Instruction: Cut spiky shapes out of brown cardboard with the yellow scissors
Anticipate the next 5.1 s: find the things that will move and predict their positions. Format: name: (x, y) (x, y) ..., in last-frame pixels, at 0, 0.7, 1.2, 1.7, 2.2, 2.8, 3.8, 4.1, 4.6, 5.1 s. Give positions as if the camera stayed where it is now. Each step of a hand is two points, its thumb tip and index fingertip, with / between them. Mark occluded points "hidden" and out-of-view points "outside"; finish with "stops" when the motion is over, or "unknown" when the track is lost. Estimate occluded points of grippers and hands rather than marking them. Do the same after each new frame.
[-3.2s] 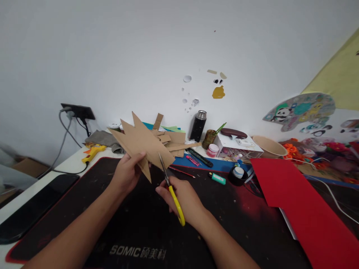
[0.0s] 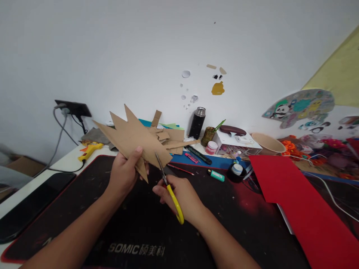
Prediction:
right hand: (151, 189)/(157, 192) (148, 190)/(154, 188) (152, 187)/(156, 192) (154, 186)/(162, 193) (159, 185)/(162, 192) (157, 187)/(160, 193) (150, 189)/(155, 189) (150, 190)/(155, 189) (152, 187)/(156, 190) (154, 186)/(159, 191)

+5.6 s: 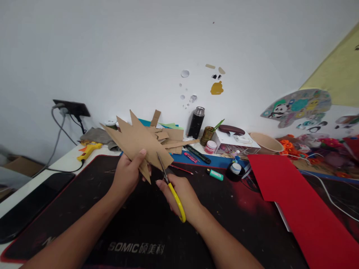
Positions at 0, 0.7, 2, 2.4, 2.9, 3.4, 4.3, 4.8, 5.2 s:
right hand: (156, 182)/(163, 191) (158, 184)/(161, 193) (150, 187)/(157, 188) (152, 184)/(157, 190) (153, 184)/(159, 191) (155, 183)/(162, 192) (158, 184)/(161, 193) stops

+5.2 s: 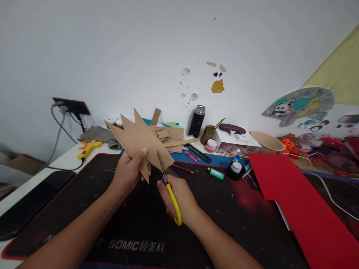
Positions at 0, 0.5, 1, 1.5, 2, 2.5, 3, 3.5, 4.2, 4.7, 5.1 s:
right hand: (158, 183)/(160, 193) (150, 188)/(157, 191) (148, 191)/(157, 187) (151, 183)/(157, 188) (151, 182)/(158, 189) (154, 182)/(161, 191) (156, 181)/(163, 190) (158, 182)/(161, 192) (157, 183)/(160, 192) (156, 183)/(159, 192) (150, 188)/(157, 190)

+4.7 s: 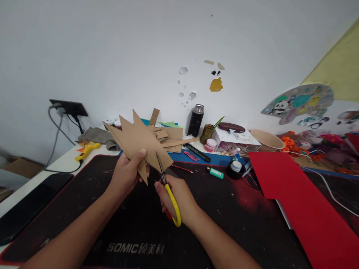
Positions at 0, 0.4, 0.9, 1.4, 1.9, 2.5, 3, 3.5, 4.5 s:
right hand: (155, 185)/(158, 194) (149, 189)/(156, 192) (152, 183)/(159, 192) (155, 182)/(161, 193) (156, 184)/(160, 193) (154, 185)/(158, 193) (148, 188)/(155, 192) (146, 190)/(155, 191) (148, 184)/(155, 189)

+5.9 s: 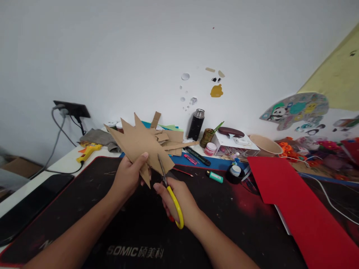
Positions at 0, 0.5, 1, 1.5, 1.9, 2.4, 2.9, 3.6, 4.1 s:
right hand: (151, 184)/(159, 194) (156, 187)/(160, 196) (152, 187)/(157, 197) (151, 189)/(154, 194) (148, 191)/(151, 194) (147, 191)/(151, 194) (145, 194)/(152, 195) (153, 188)/(157, 197) (154, 188)/(156, 197)

